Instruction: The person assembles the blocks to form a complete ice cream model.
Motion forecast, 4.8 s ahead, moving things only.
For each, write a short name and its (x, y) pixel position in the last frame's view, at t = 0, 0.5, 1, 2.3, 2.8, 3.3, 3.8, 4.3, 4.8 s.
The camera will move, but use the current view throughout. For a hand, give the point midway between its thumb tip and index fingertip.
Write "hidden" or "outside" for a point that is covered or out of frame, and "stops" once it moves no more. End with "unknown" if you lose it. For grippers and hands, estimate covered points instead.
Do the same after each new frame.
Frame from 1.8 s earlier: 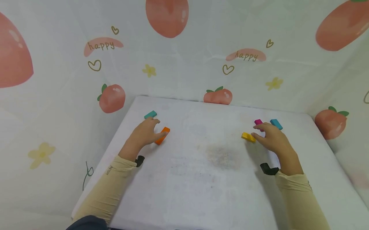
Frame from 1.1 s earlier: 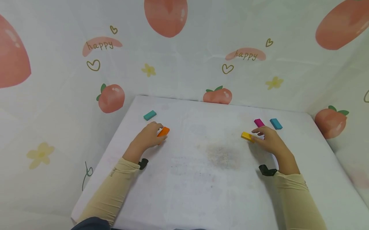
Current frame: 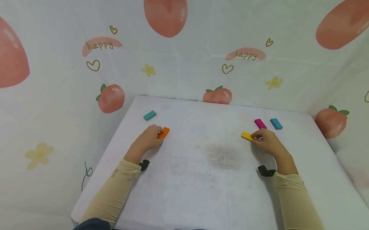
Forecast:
long orange block: (164, 134) (167, 135) (175, 138) (194, 148) (199, 150) stops
yellow block: (247, 137) (247, 137) (245, 135) (234, 134) stops
left hand: (160, 136) (164, 138) (172, 142) (190, 156) (196, 156) (221, 138) (229, 132) stops
right hand: (251, 140) (251, 139) (248, 138) (237, 136) (236, 136) stops

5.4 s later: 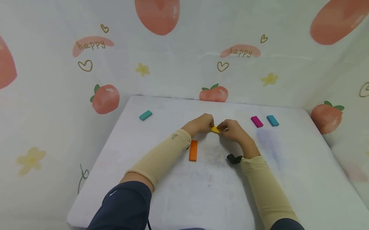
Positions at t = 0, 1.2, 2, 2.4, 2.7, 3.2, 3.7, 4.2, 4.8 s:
yellow block: (215, 130) (195, 133) (194, 137) stops
left hand: (211, 127) (190, 132) (190, 137) stops
right hand: (218, 131) (197, 134) (196, 139) (196, 139) (197, 139) (208, 132) (239, 116) (258, 118) (258, 123)

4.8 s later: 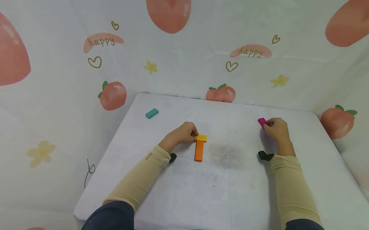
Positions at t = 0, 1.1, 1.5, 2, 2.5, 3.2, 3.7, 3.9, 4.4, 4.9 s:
magenta block: (263, 123) (260, 122) (255, 121) (244, 120) (234, 120) (221, 120) (215, 122) (212, 122) (205, 126) (202, 128)
right hand: (266, 125) (263, 125) (258, 124) (246, 123) (236, 122) (223, 122) (217, 123) (215, 124) (207, 127) (203, 130)

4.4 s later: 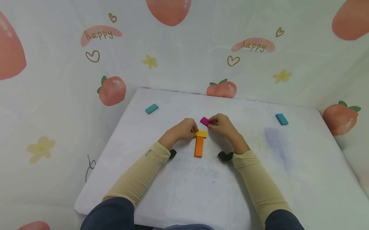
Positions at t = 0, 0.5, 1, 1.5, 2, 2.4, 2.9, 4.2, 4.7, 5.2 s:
magenta block: (205, 122) (202, 124) (202, 126) (201, 126) (202, 127) stops
right hand: (207, 124) (204, 126) (203, 127) (203, 128) (203, 128) (203, 128) (203, 129) (203, 130) (203, 130) (229, 115)

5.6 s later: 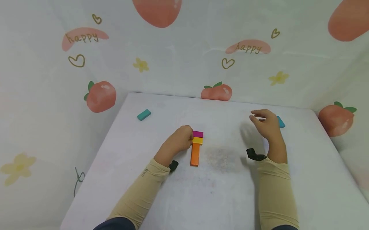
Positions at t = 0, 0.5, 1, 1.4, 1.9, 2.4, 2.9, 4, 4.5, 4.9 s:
blue block: (280, 122) (280, 122) (280, 122) (278, 122) (279, 122) (279, 123) (279, 123) (272, 122) (269, 122) (266, 122)
right hand: (252, 114) (276, 117) (281, 121) (282, 122) (282, 126) (282, 128) (282, 128) (276, 127) (273, 126) (271, 126)

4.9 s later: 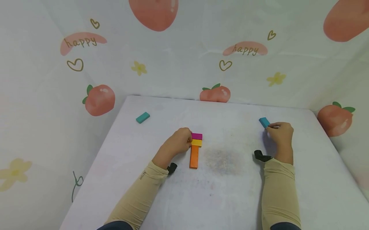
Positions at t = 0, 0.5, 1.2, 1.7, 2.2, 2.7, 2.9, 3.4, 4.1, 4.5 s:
blue block: (265, 123) (263, 122) (256, 122) (253, 122) (251, 121) (248, 122) (247, 122) (244, 123) (242, 123) (240, 122)
right hand: (269, 127) (267, 127) (261, 127) (257, 126) (254, 125) (252, 126) (251, 126) (249, 126) (246, 126) (244, 126)

